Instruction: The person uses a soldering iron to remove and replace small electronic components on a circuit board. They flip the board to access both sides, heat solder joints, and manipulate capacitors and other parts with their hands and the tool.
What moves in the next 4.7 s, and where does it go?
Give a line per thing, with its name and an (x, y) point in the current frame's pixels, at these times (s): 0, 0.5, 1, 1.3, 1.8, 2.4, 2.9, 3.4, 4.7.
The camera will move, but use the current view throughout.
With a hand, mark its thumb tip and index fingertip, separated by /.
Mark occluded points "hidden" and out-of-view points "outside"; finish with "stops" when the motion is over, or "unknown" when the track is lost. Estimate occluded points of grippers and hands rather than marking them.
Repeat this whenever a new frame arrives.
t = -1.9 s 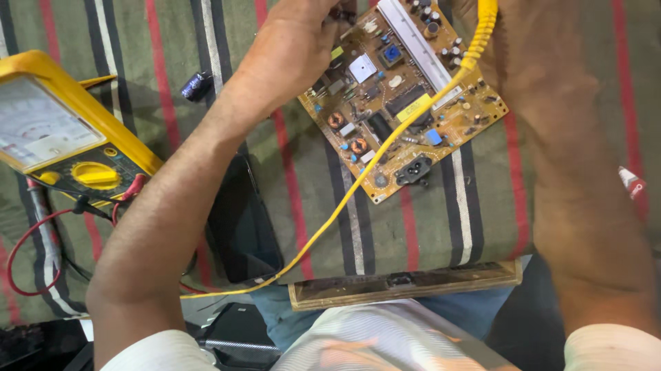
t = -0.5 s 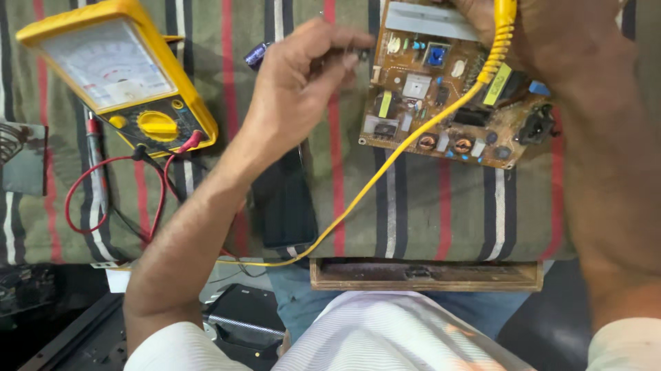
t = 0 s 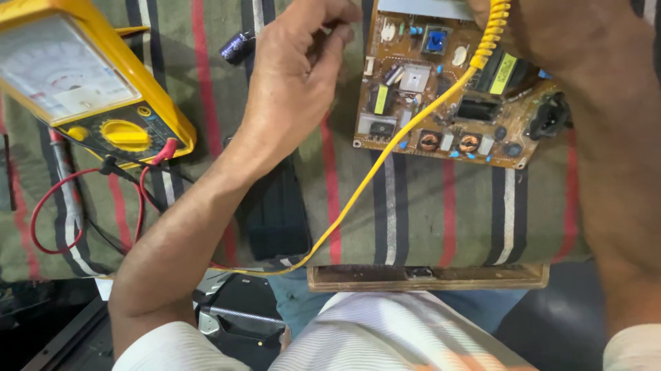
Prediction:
circuit board: hidden (438, 71) (436, 69) (440, 70) (429, 76) stops
yellow soldering iron: hidden hidden (395, 54) (394, 52) (486, 22) (509, 4) outside outside (521, 14)
small black capacitor with silver stripe: (393, 75) (393, 75) (381, 104) (386, 101) (427, 41) (424, 43) (429, 37) (430, 36) (440, 53)
left hand: (349, 34)/(352, 23) (359, 3)/(372, 7) (351, 9)/(364, 12) (355, 15)/(366, 9) (369, 24)/(373, 1) (400, 71)/(403, 46) (397, 61)/(401, 53) (399, 64)/(397, 61) (383, 36)/outside

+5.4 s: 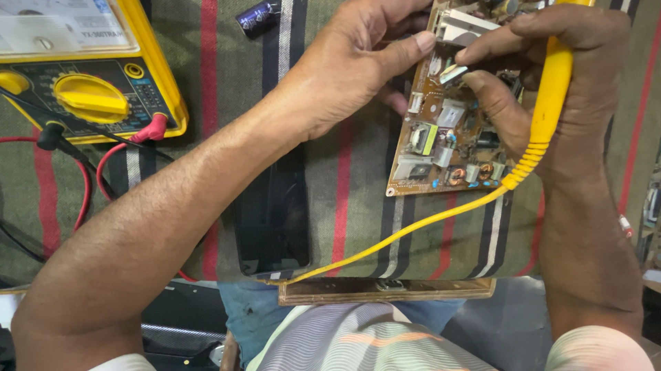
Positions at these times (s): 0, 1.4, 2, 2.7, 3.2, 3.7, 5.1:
circuit board: (467, 97) (467, 101) (468, 100) (473, 96) (473, 109) (514, 111) (489, 194)
yellow soldering iron: (558, 60) (527, 69) (546, 35) (534, 39) (464, 110) (564, 94) (615, 104)
small black capacitor with silver stripe: (452, 74) (447, 74) (440, 69) (440, 60) (460, 64) (483, 70) hidden
left hand: (431, 41)/(456, 8) (431, 43)/(459, 16) (440, 46)/(461, 11) (425, 60)/(435, 3) (414, 60)/outside (409, 83)/(492, 4) (480, 140)/(473, 128)
right hand: (477, 83)/(535, 47) (459, 86)/(501, 41) (452, 91)/(511, 43) (447, 83)/(499, 51) (380, 213)/(432, 127) (482, 187)/(527, 109) (576, 96)/(616, 89)

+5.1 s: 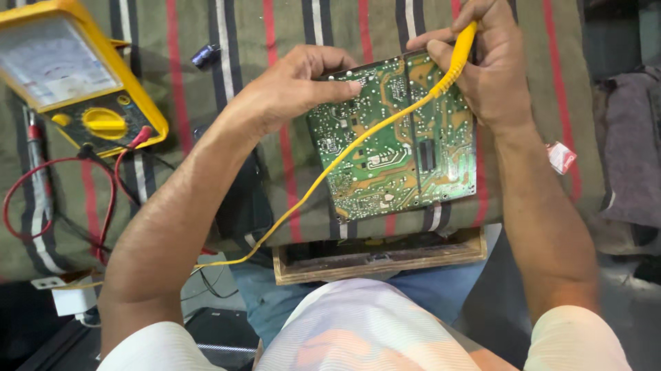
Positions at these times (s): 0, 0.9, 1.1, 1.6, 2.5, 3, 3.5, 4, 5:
circuit board: (395, 136) (359, 99) (346, 111) (346, 115) stops
yellow soldering iron: (465, 39) (585, 91) (475, 45) (487, 33) (442, 16) (443, 14) (517, 14) (499, 101) (495, 104)
small red and white solder box: (561, 158) (532, 117) (451, 40) (426, 30) (409, 2) (400, 1) stops
left hand: (361, 92)/(366, 88) (327, 43)/(334, 42) (323, 49)/(330, 50) (318, 59)/(328, 58) (323, 56)/(333, 58) (324, 56)/(331, 58) (319, 61)/(325, 66) stops
right hand: (435, 42)/(459, 28) (514, 137)/(539, 105) (454, 61)/(448, 15) (439, 44)/(468, 15) (404, 16)/outside outside (494, 50)/(512, 1) (508, 100)/(509, 87) (497, 108)/(500, 96)

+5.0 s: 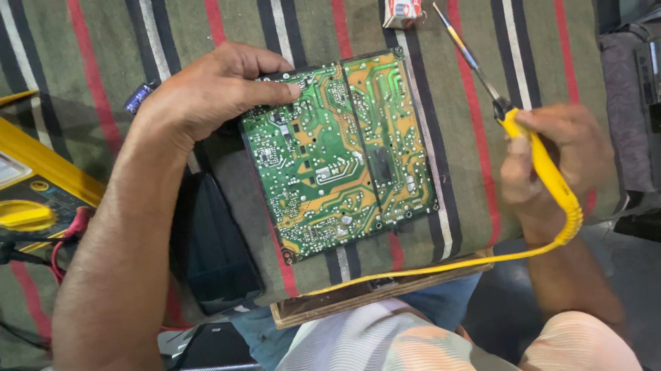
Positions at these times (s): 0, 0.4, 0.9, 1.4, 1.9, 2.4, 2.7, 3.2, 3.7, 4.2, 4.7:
yellow soldering iron: (518, 130) (507, 141) (490, 149) (488, 148) (491, 148) (486, 147) stops
right hand: (522, 135)/(525, 121) (499, 151)/(510, 135) (485, 155)/(491, 143) (484, 151)/(490, 141) (488, 149)/(489, 145) (481, 151)/(482, 143) (487, 152)/(485, 146) (483, 152)/(480, 146) stops

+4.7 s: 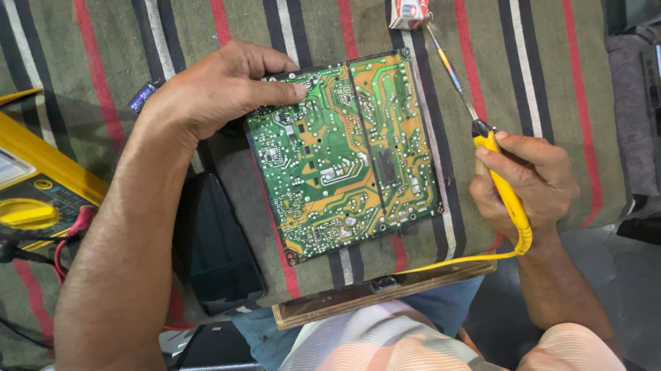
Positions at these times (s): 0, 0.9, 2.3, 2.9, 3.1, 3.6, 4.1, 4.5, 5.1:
yellow soldering iron: (489, 149) (466, 147) (447, 167) (426, 175) (424, 175) (433, 177) (422, 180) (417, 181) (418, 183)
left hand: (303, 96)/(310, 93) (307, 92)/(312, 86) (310, 88)/(315, 77) (310, 88)/(315, 77) (311, 89)/(315, 80) stops
right hand: (489, 155)/(484, 149) (474, 157)/(469, 140) (453, 190)/(453, 171) (431, 192)/(421, 184) (428, 191)/(414, 186) (434, 189)/(421, 185) (428, 196)/(414, 186) (421, 194)/(406, 190) (422, 199)/(406, 193)

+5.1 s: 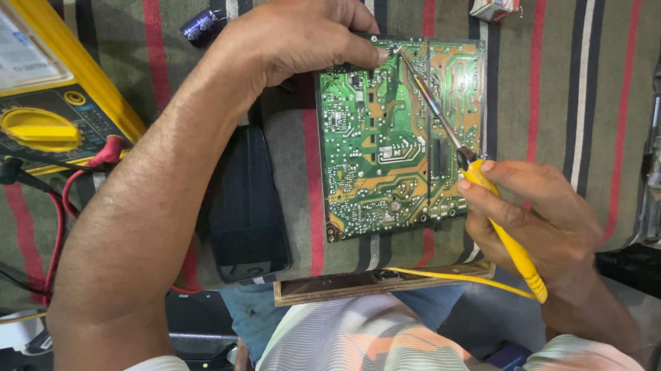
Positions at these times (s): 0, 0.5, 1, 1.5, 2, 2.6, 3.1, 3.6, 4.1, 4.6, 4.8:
yellow soldering iron: (478, 177) (475, 177) (475, 177) (479, 177) (552, 164) (540, 163) (539, 163) (554, 167) (584, 144) (578, 141) (577, 144)
right hand: (473, 194)/(468, 184) (473, 198)/(462, 185) (475, 197)/(466, 184) (483, 197)/(475, 185) (547, 176)/(552, 163) (536, 171)/(540, 161) (533, 172)/(539, 162) (553, 175)/(561, 160) (619, 148)/(589, 137) (610, 146)/(587, 133) (607, 148)/(587, 134)

